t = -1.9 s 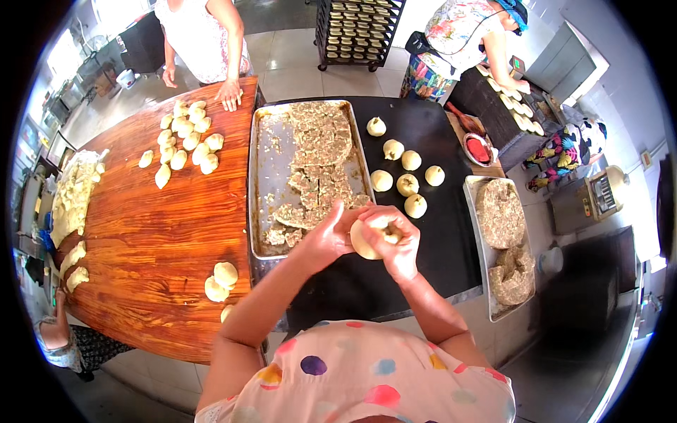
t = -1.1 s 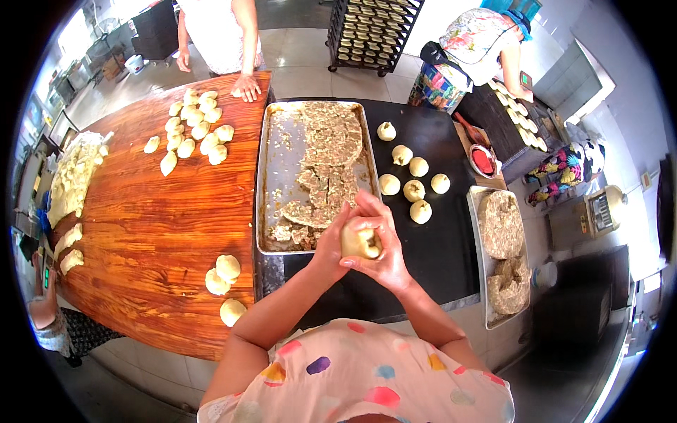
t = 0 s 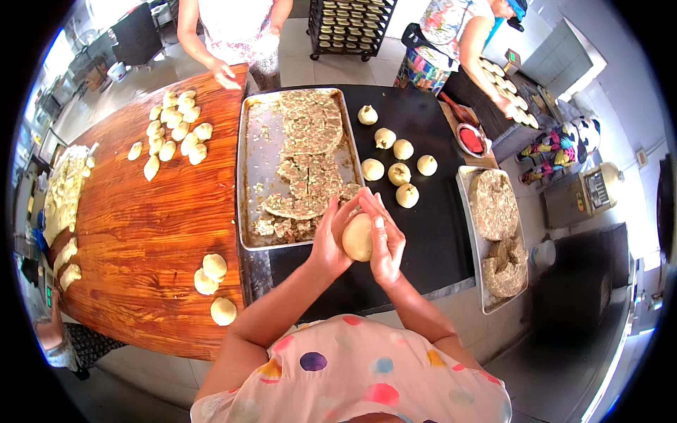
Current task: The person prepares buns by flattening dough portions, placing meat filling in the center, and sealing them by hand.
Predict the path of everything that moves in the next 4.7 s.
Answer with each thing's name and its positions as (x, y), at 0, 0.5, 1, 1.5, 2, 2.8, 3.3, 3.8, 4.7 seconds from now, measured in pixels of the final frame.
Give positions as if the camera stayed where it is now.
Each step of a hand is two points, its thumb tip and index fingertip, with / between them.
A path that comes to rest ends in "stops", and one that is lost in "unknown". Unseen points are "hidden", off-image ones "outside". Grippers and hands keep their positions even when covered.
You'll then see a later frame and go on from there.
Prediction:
filled dough bun: (360, 237) (365, 248) (448, 186) (434, 187) stops
pale dough portion: (215, 265) (215, 265) (215, 265) (215, 265) (214, 271) (397, 275) (390, 276) (398, 271) (389, 272)
pale dough portion: (205, 282) (205, 282) (205, 282) (205, 282) (206, 285) (336, 281) (326, 277) stops
left hand: (340, 199)/(371, 200) (355, 224)/(366, 227) (316, 226)/(322, 229) (183, 278)/(180, 277) (207, 278)/(196, 275) (342, 280)/(335, 274) (215, 291)/(212, 289) (178, 302)/(175, 303) (272, 217)/(270, 207)
right hand: (369, 226)/(361, 209) (371, 232)/(363, 230) (464, 176)/(457, 175) (385, 213)/(381, 212) (218, 270)/(201, 252) (400, 269)/(407, 265) (394, 249)/(409, 241) (403, 240)/(415, 232) (400, 242)/(412, 237)

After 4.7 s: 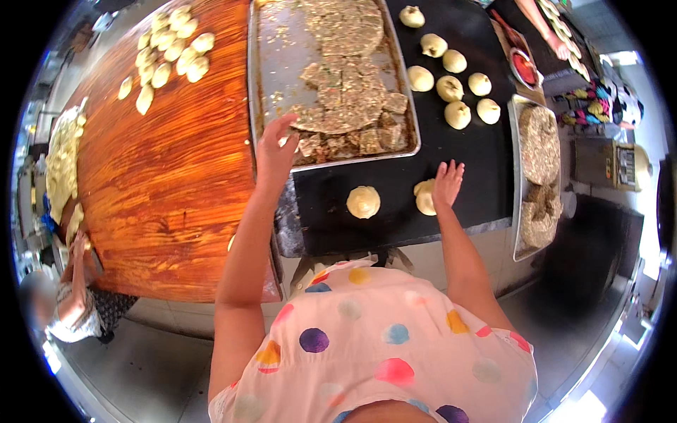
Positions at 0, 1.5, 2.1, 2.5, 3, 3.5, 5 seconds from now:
pale dough portion: (427, 197) (423, 194) (428, 195) (373, 207) (286, 223) (277, 231) (355, 133)
chunk of meat filling: hidden hidden hidden hidden hidden (317, 117) (363, 135)
left hand: (298, 132)/(295, 120) (416, 225)/(416, 189) (419, 210)/(417, 185) (369, 182)/(387, 188) (278, 211)/(291, 204) (278, 223)/(288, 215) (351, 123)/(353, 112)
right hand: (442, 164)/(454, 160) (431, 178)/(450, 167) (432, 195)/(439, 191) (377, 226)/(378, 213) (297, 118)/(291, 101) (308, 121)/(302, 109) (379, 111)/(369, 96)

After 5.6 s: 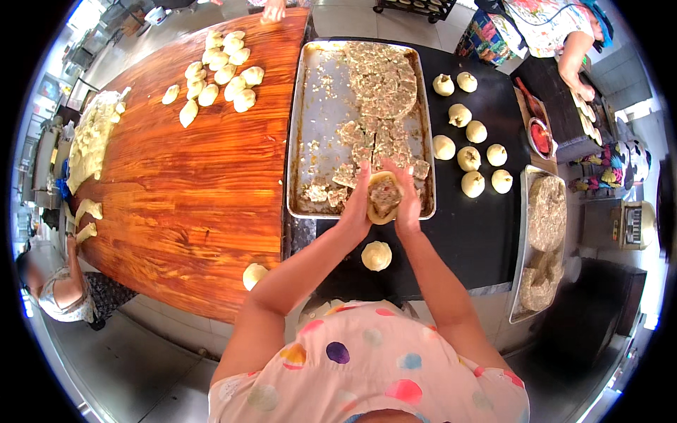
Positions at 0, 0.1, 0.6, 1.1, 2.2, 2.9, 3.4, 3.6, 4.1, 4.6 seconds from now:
pale dough portion: (383, 198) (371, 198) (381, 192) (383, 196) (386, 195) (390, 199) (401, 183) (409, 197) (404, 193) (416, 206)
chunk of meat filling: (384, 196) (371, 196) (382, 190) (383, 194) (385, 193) (389, 198) (402, 181) (415, 191) (408, 181) (415, 209)
left hand: (363, 167)/(384, 175) (358, 164)/(380, 172) (369, 162)/(385, 159) (381, 168)/(385, 182) (373, 167)/(392, 167) (370, 174)/(392, 173) (384, 162)/(397, 158) (406, 171)/(414, 169) (394, 164)/(407, 161) (416, 183)/(424, 172)
right hand: (413, 170)/(386, 163) (382, 173)/(371, 170) (402, 171)/(392, 160) (397, 174)/(384, 173) (411, 178)/(395, 170) (415, 179)/(391, 176) (435, 189)/(416, 167) (451, 180)/(414, 169) (429, 177)/(413, 161) (395, 222)/(435, 168)

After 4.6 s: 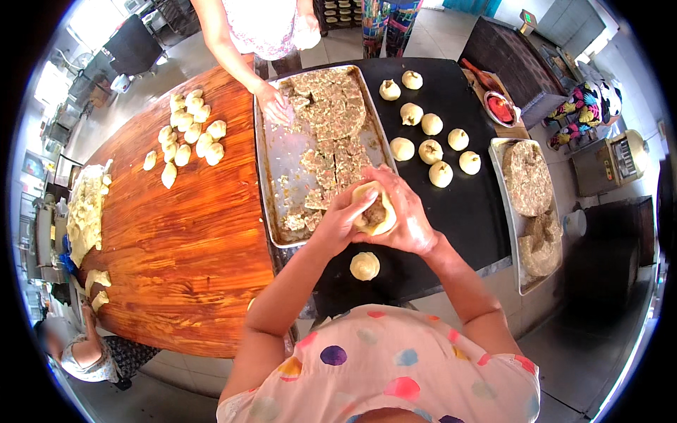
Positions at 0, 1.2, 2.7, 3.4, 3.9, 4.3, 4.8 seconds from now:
pale dough portion: (373, 208) (388, 214) (381, 222) (382, 222) (386, 224) (378, 219) (379, 226)
chunk of meat filling: (373, 211) (389, 212) hidden hidden hidden hidden hidden
left hand: (369, 188)/(378, 176) (396, 217)/(403, 190) (330, 189)/(372, 174) (362, 194)/(386, 184) (373, 184)/(403, 183) (358, 188)/(383, 189) (359, 193)/(379, 191)
right hand: (358, 227)/(376, 170) (374, 226)/(379, 182) (377, 214)/(385, 207) (369, 210)/(379, 204) (377, 216)/(378, 197) (372, 215)/(366, 198) (374, 211)/(372, 209)

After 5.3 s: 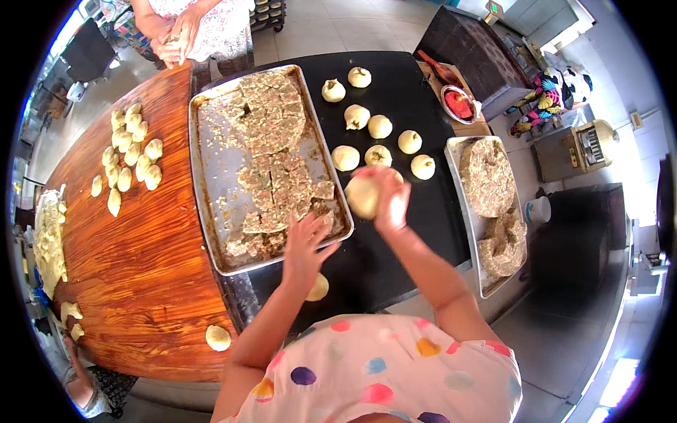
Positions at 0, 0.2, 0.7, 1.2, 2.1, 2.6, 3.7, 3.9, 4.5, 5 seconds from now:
pale dough portion: (366, 195) (433, 116) (423, 95) stops
pale dough portion: (316, 287) (316, 287) (314, 290) (382, 261) (378, 258) (382, 255) (268, 304) (274, 321) (260, 317) (265, 307)
left hand: (298, 227)/(320, 218) (284, 280)/(286, 278) (311, 289)/(304, 289) (365, 276)/(364, 276) (297, 288)/(303, 288) (304, 294)/(312, 295) (250, 305)/(261, 295) (257, 322)/(270, 312) (240, 316)/(252, 308) (248, 304)/(260, 296)
right hand: (378, 170)/(364, 177) (458, 99)/(442, 96) (437, 177)/(430, 179) (401, 245)/(401, 238) (381, 220)/(398, 208) (371, 240)/(386, 224) (235, 212)/(233, 209) (228, 192)/(227, 189) (191, 272)/(195, 267) (220, 237)/(218, 227)

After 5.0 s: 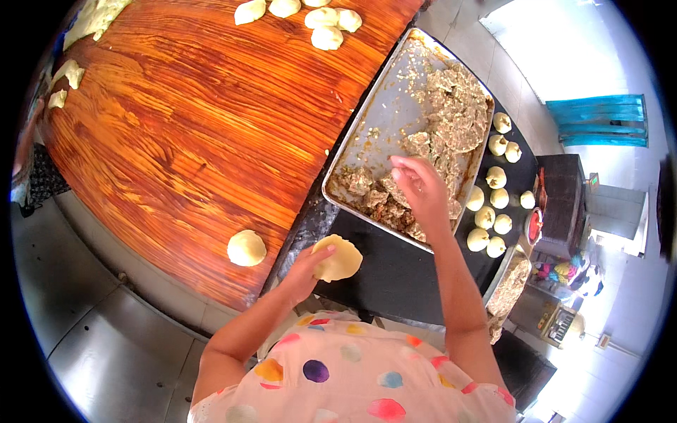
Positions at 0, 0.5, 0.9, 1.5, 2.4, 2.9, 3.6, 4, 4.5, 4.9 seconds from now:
pale dough portion: (336, 258) (329, 256) (321, 255) (359, 205) (422, 204) (422, 194) (403, 198) (416, 206) (417, 204) (436, 210)
chunk of meat filling: hidden hidden hidden (387, 194) (425, 199) (428, 195) (424, 202) (422, 205) (422, 205) (440, 209)
left hand: (332, 246)/(339, 245) (323, 246)/(330, 242) (318, 247)/(324, 241) (342, 178)/(364, 177) (424, 182)/(432, 180) (427, 174)/(432, 171) (404, 172)/(410, 179) (426, 168)/(430, 181) (422, 179)/(426, 185) (430, 172)/(440, 181)
right hand: (396, 176)/(395, 162) (383, 183)/(386, 170) (381, 185)/(384, 169) (371, 200)/(385, 172) (459, 200)/(439, 175) (444, 187)/(444, 175) (425, 195)/(426, 183) (450, 192)/(434, 181) (447, 198)/(442, 185) (470, 203)/(455, 190)

